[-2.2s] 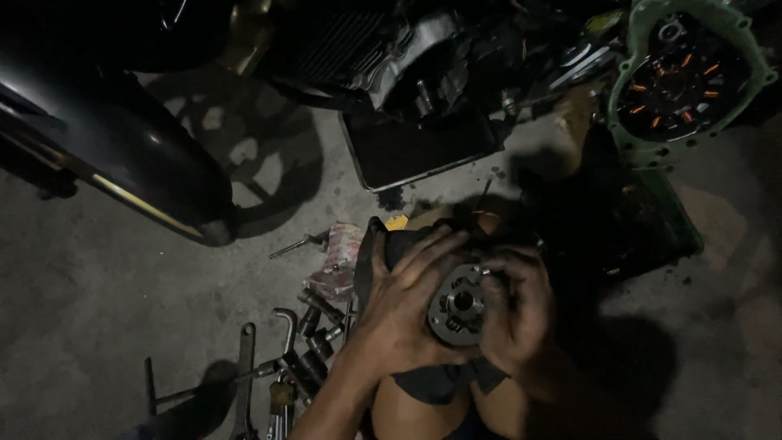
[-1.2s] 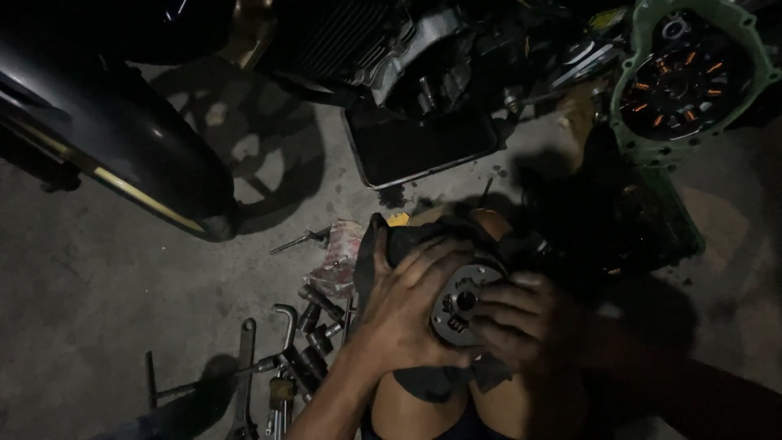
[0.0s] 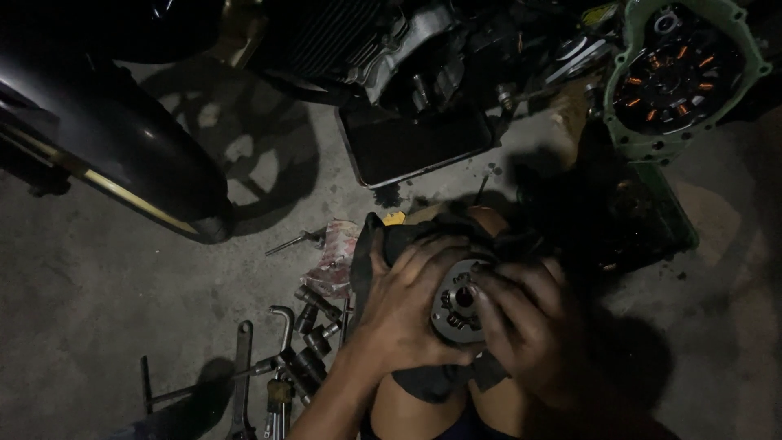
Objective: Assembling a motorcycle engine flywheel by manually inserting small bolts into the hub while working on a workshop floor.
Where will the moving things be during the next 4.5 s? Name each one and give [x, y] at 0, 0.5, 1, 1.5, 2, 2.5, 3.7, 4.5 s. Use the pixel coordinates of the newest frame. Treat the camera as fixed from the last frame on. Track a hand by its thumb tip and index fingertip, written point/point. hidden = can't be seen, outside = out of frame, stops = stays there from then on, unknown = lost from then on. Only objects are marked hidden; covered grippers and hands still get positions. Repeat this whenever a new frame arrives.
small silver metal pin: hidden hidden [479, 321] [473, 317] [491, 275] [492, 276] hidden hidden
left hand: [469, 363]/[466, 256] [470, 362]/[466, 256] [471, 364]/[468, 258] [475, 358]/[467, 254] [471, 354]/[463, 252] [480, 349]/[466, 280] [475, 346]/[459, 279] [473, 348]/[447, 284]
right hand: [477, 297]/[478, 281] [472, 297]/[476, 282] [479, 334]/[481, 314] [474, 329]/[476, 309] [489, 286]/[494, 267] [492, 290]/[494, 269] [480, 299]/[468, 280] [474, 297]/[465, 278]

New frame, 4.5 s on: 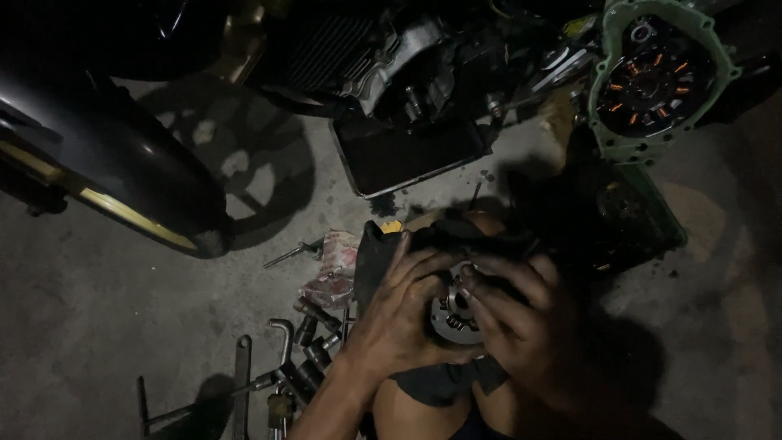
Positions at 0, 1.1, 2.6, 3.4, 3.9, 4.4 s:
left hand: [473, 351]/[446, 288] [475, 356]/[456, 283] [475, 356]/[456, 291] [470, 356]/[454, 285] [473, 355]/[455, 290] [471, 357]/[464, 286]
right hand: [471, 300]/[462, 281] [477, 303]/[473, 283] [482, 299]/[471, 263] [477, 302]/[486, 284] [503, 304]/[501, 284] [510, 295]/[522, 266]

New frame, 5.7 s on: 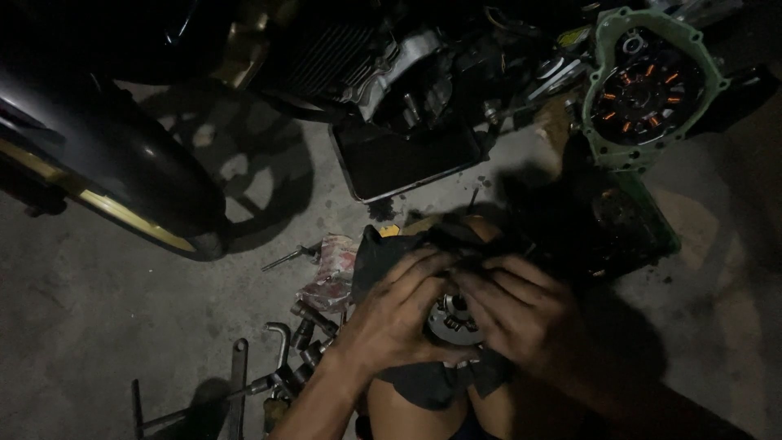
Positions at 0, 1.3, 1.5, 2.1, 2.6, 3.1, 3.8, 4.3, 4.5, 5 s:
left hand: [467, 355]/[448, 291] [463, 357]/[435, 292] [461, 356]/[444, 274] [460, 351]/[436, 282] [469, 348]/[430, 291] [475, 349]/[434, 292] [473, 354]/[428, 291] [473, 349]/[445, 283] [475, 351]/[450, 283] [448, 303]/[448, 278]
right hand: [470, 296]/[461, 274] [478, 309]/[461, 276] [472, 314]/[452, 286] [472, 310]/[450, 283] [436, 294]/[445, 295] [437, 306]/[447, 304] [459, 319]/[435, 285] [484, 304]/[476, 270] [460, 315]/[460, 279] [458, 288]/[462, 273]

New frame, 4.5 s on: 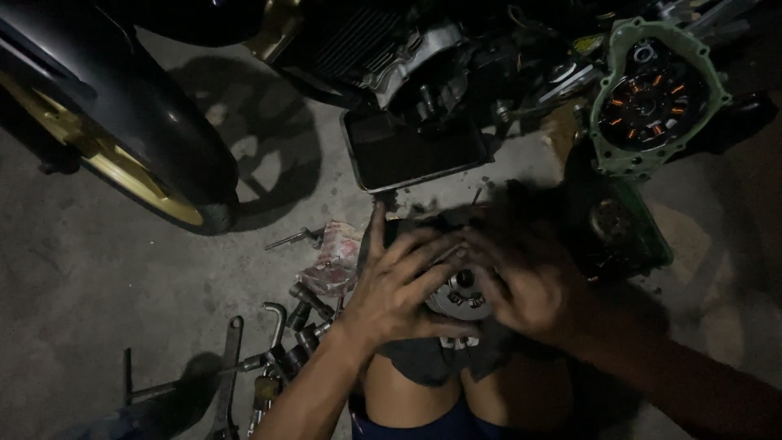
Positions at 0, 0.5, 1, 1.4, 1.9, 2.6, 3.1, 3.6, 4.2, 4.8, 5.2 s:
round steel flywheel: [464, 280] [471, 277] [453, 274] [448, 276] [447, 279] [447, 283] [442, 285] [438, 282] [457, 275] stops
small silver metal pin: hidden hidden [421, 260] [419, 282] [414, 278] [390, 283] hidden hidden hidden hidden hidden
left hand: [485, 322]/[466, 256] [463, 274]/[464, 251] [429, 269]/[422, 257] [428, 285]/[417, 279] [424, 281]/[415, 275] [401, 288]/[391, 278] [410, 301]/[406, 267] [414, 302]/[416, 261] [453, 313]/[451, 294] [477, 323]/[468, 314] [473, 316]/[467, 300]
right hand: [469, 293]/[472, 259] [471, 265]/[476, 251] [508, 280]/[510, 260] [485, 308]/[482, 293] [486, 311]/[478, 271] [492, 303]/[503, 271] [467, 322]/[439, 296] [459, 309]/[440, 287] [492, 288]/[496, 258] [489, 281]/[484, 254] [491, 295]/[484, 248]

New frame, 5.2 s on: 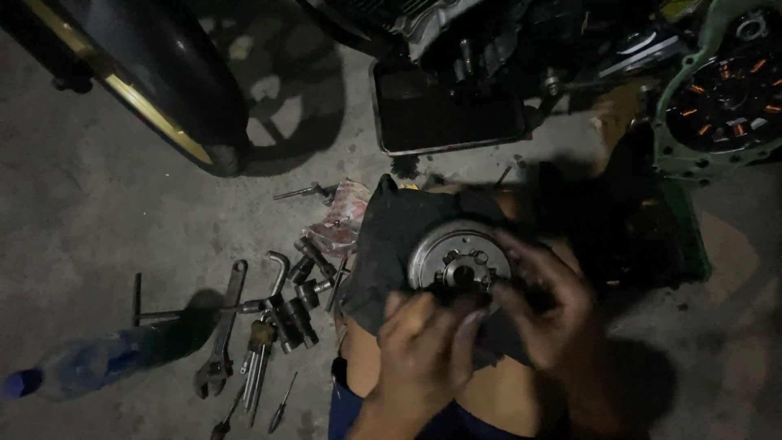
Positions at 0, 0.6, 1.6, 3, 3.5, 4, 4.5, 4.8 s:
round steel flywheel: [462, 274] [453, 276] [446, 270] [444, 275] [446, 270] [451, 273] stops
left hand: [473, 317]/[469, 299] [453, 330]/[411, 275] [445, 330]/[415, 275] [439, 328]/[413, 276] [433, 322]/[416, 272] [440, 322]/[418, 276] [438, 317]/[419, 283] [440, 322]/[419, 272]
right hand: [497, 296]/[498, 243] [474, 334]/[479, 248] [448, 308]/[455, 266] [457, 324]/[446, 285] [463, 326]/[453, 296] [482, 336]/[457, 304] [494, 323]/[469, 300] [492, 326]/[457, 301]

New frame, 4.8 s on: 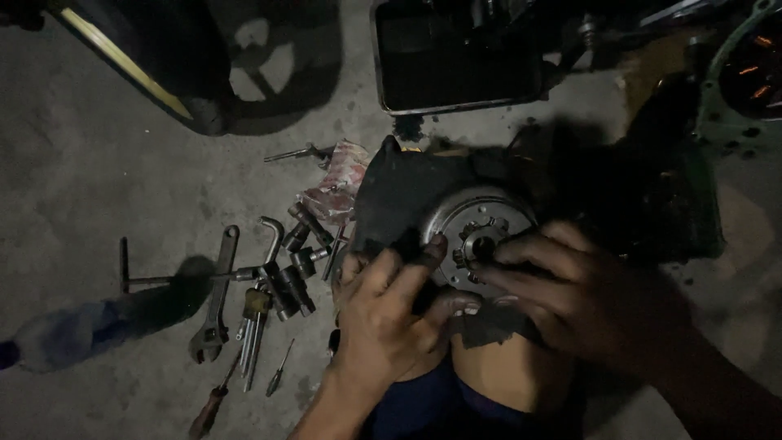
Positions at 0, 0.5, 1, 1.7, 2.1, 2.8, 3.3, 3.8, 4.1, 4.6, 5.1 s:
small silver metal pin: hidden hidden hidden hidden hidden hidden hidden [515, 250] [523, 258] [523, 303] hidden
left hand: [464, 299]/[445, 245] [429, 293]/[457, 239] [460, 313]/[465, 238] [457, 306]/[462, 233] [369, 287]/[384, 245] [437, 346]/[431, 299] [494, 321]/[434, 247] [476, 315]/[456, 209] [465, 315]/[464, 201] [447, 311]/[465, 217] [458, 325]/[470, 199]
right hand: [521, 304]/[483, 276] [511, 307]/[489, 283] [516, 309]/[486, 278] [519, 304]/[488, 275] [516, 309]/[483, 281] [465, 365]/[482, 354] unknown

